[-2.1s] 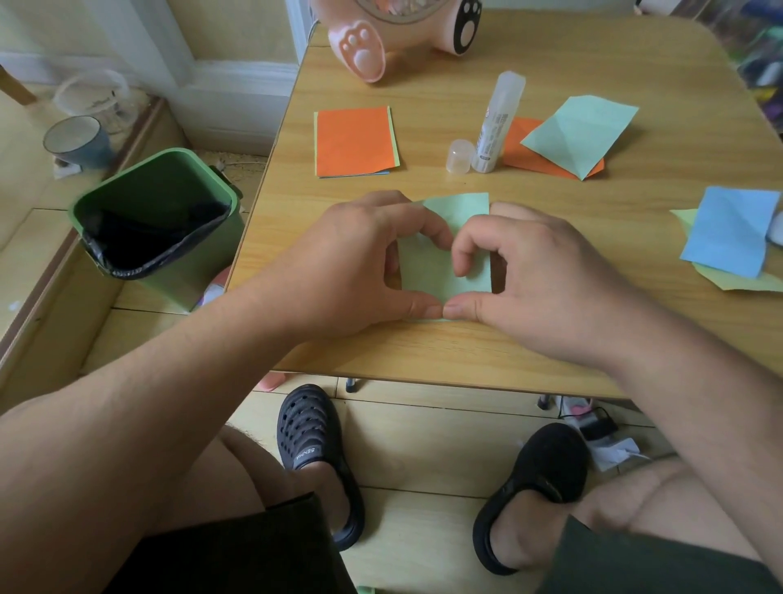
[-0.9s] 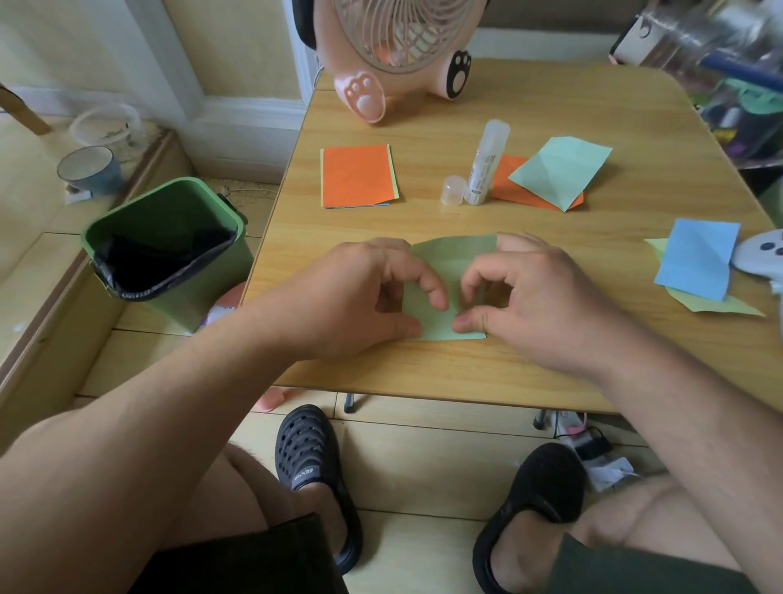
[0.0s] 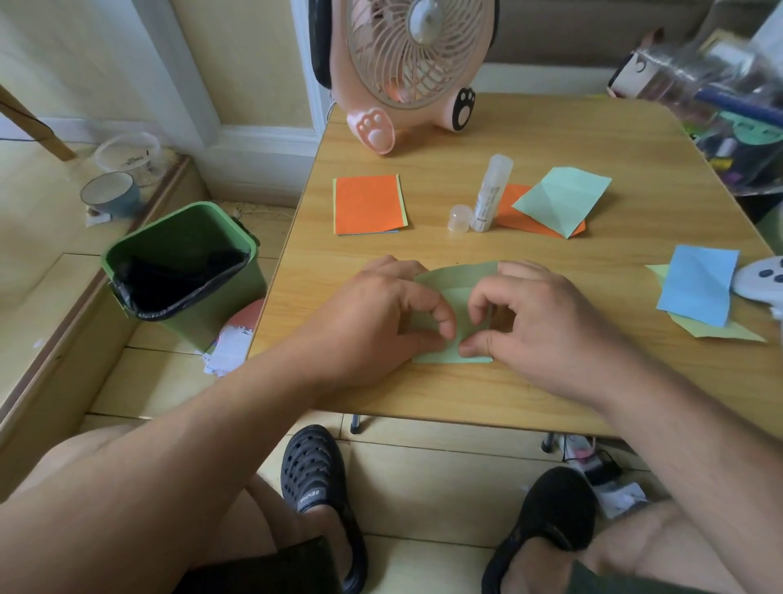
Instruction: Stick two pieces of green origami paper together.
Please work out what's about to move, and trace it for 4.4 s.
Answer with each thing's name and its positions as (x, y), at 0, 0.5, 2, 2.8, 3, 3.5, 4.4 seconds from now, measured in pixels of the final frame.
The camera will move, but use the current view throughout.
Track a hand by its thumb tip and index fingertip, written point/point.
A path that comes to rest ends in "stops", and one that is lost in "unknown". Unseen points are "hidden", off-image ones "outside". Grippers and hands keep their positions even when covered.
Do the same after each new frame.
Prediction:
left hand: (442, 340)/(453, 331) (440, 344)/(450, 316) (434, 331)/(449, 251) (431, 319)/(428, 292) (434, 321)/(431, 294) (421, 321)/(423, 287) (444, 311)/(436, 298)
right hand: (457, 351)/(480, 325) (455, 346)/(479, 332) (441, 332)/(453, 262) (468, 320)/(468, 307) (439, 320)/(457, 307) (466, 315)/(477, 310) (426, 316)/(441, 304)

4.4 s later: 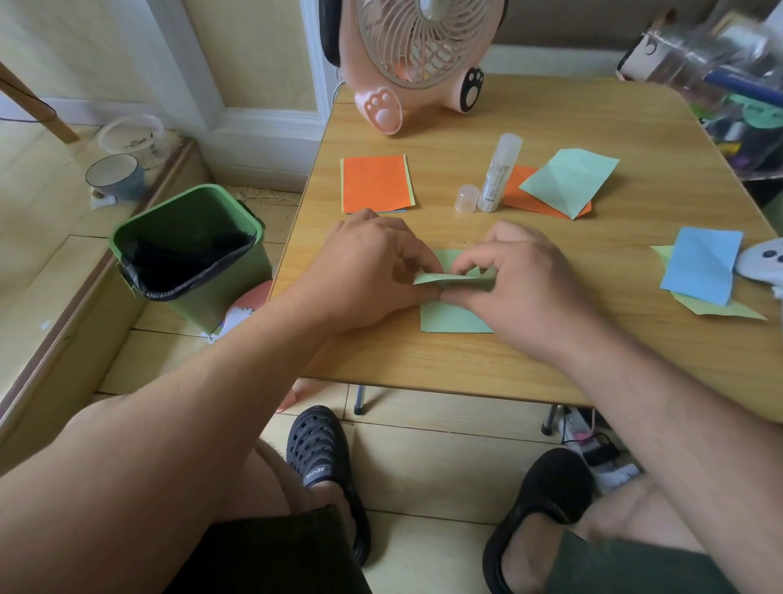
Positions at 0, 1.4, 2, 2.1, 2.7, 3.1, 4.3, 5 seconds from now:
left hand: (452, 286)/(444, 275) (441, 278)/(437, 267) (438, 278)/(444, 262) (448, 278)/(454, 263) (438, 270)/(440, 259) (437, 268)/(440, 257) (429, 261)/(438, 253) (427, 257)/(437, 248)
right hand: (433, 292)/(449, 281) (447, 278)/(459, 274) (477, 274)/(475, 263) (475, 274)/(475, 264) (476, 272)/(474, 261) (432, 267)/(443, 261) (469, 263)/(471, 258) (464, 257)/(474, 258)

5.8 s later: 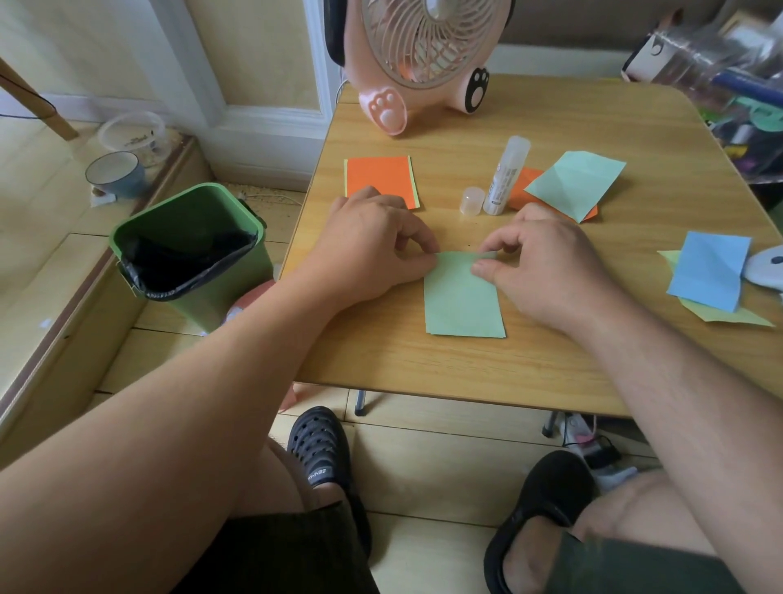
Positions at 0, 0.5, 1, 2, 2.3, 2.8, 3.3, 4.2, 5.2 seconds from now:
left hand: (434, 256)/(435, 249) (435, 256)/(435, 249) (451, 255)/(450, 242) (442, 249)/(449, 243) (440, 247)/(443, 242) (463, 242)/(453, 241) (460, 234)/(434, 231) (443, 239)/(421, 235) (442, 357)/(456, 291)
right hand: (469, 262)/(478, 261) (448, 257)/(461, 258) (473, 256)/(484, 258) (442, 248)/(454, 251) (457, 248)/(468, 249) (477, 248)/(489, 250) (481, 244)/(491, 249) (456, 245)/(493, 251) (490, 331)/(500, 310)

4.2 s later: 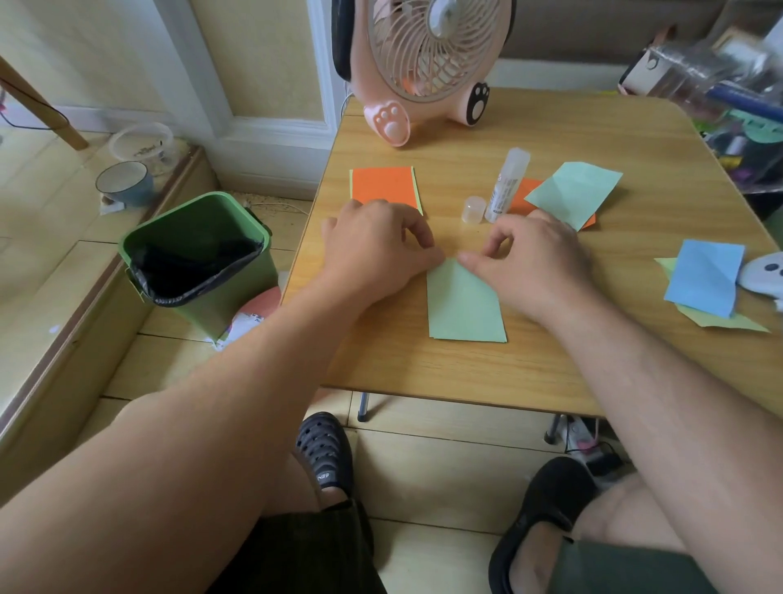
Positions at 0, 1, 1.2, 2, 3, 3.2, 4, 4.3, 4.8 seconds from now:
light green origami paper (two layers): (464, 301) (463, 300) (467, 302) (475, 273) (413, 191) (394, 168) (382, 186) stops
left hand: (445, 246)/(424, 243) (445, 360)/(458, 297) (445, 348)/(461, 319) (444, 277)/(447, 278) (375, 208)/(388, 203) (359, 198)/(368, 187) (357, 200)/(366, 193) (355, 203)/(365, 198) (366, 199)/(367, 203)
right hand: (458, 252)/(494, 258) (492, 335)/(501, 315) (503, 307)/(506, 302) (503, 264)/(507, 268) (445, 211)/(444, 210) (421, 186)/(418, 187) (423, 202)/(403, 207) (432, 211)/(404, 203) (418, 206)/(414, 219)

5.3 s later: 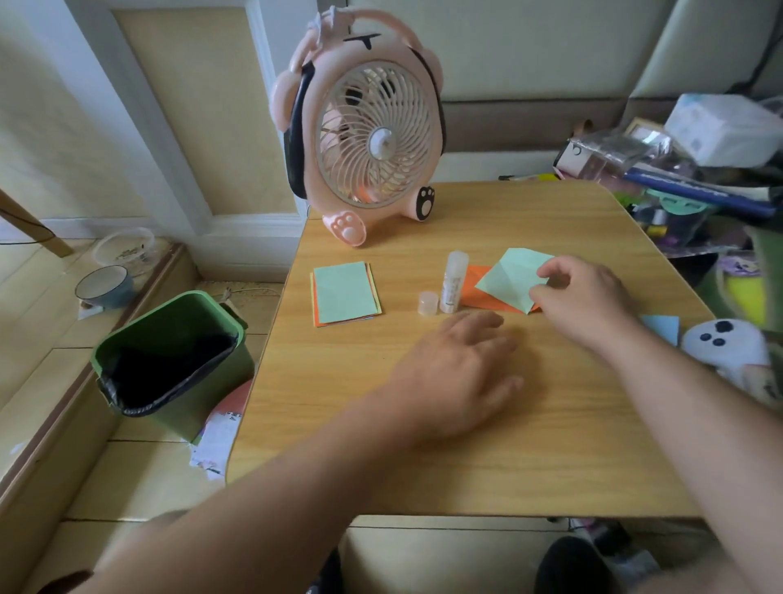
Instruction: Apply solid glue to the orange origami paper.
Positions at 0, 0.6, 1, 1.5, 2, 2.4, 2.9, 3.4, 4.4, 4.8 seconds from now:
creased light green origami paper: (515, 278) (520, 268) (544, 305) (554, 293) (551, 306) stops
orange origami paper: (482, 291) (493, 277) (558, 358) (506, 359) (440, 346) (413, 380) (424, 392) (433, 395) (435, 403) (438, 406)
white glue stick: (453, 283) (453, 283) (453, 283) (453, 283) (453, 283) (453, 283) (453, 283) (453, 283) (469, 301) (433, 327)
left hand: (514, 378)/(508, 341) (520, 341)/(520, 325) (514, 341)/(502, 337) (474, 357)/(472, 343) (418, 358)/(400, 314) (371, 362)/(402, 362) (406, 395)/(408, 380) (412, 409)/(410, 384) (406, 396)/(411, 384) (415, 406)/(367, 373)
right hand: (537, 289)/(534, 275) (547, 275)/(539, 253) (563, 304)/(554, 288) (577, 291)/(566, 277) (472, 311)/(471, 305) (450, 404)/(446, 396) (457, 421)/(453, 421) (431, 324)/(428, 287) (448, 292)/(444, 299) (411, 327)/(419, 328)

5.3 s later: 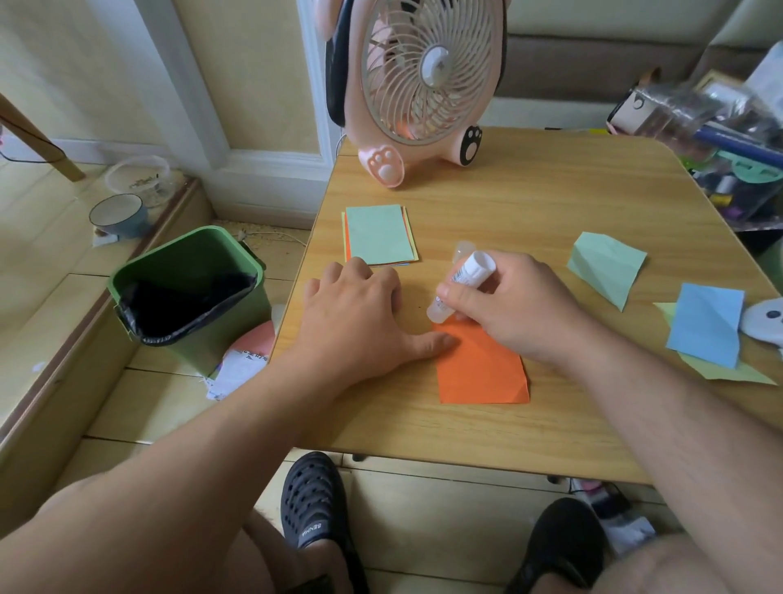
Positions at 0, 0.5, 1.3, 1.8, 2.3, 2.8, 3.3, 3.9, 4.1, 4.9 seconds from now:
white glue stick: (461, 287) (468, 266) (466, 286) (498, 284) (520, 284) (541, 270) (466, 286) (483, 289) (501, 289) (533, 287)
right hand: (440, 284)/(452, 295) (451, 258)/(454, 266) (445, 290)/(461, 299) (477, 289)/(482, 300) (500, 286)/(508, 299) (515, 266)/(522, 279) (446, 286)/(456, 296) (461, 292)/(474, 303) (477, 292)/(486, 305) (513, 290)/(518, 298)

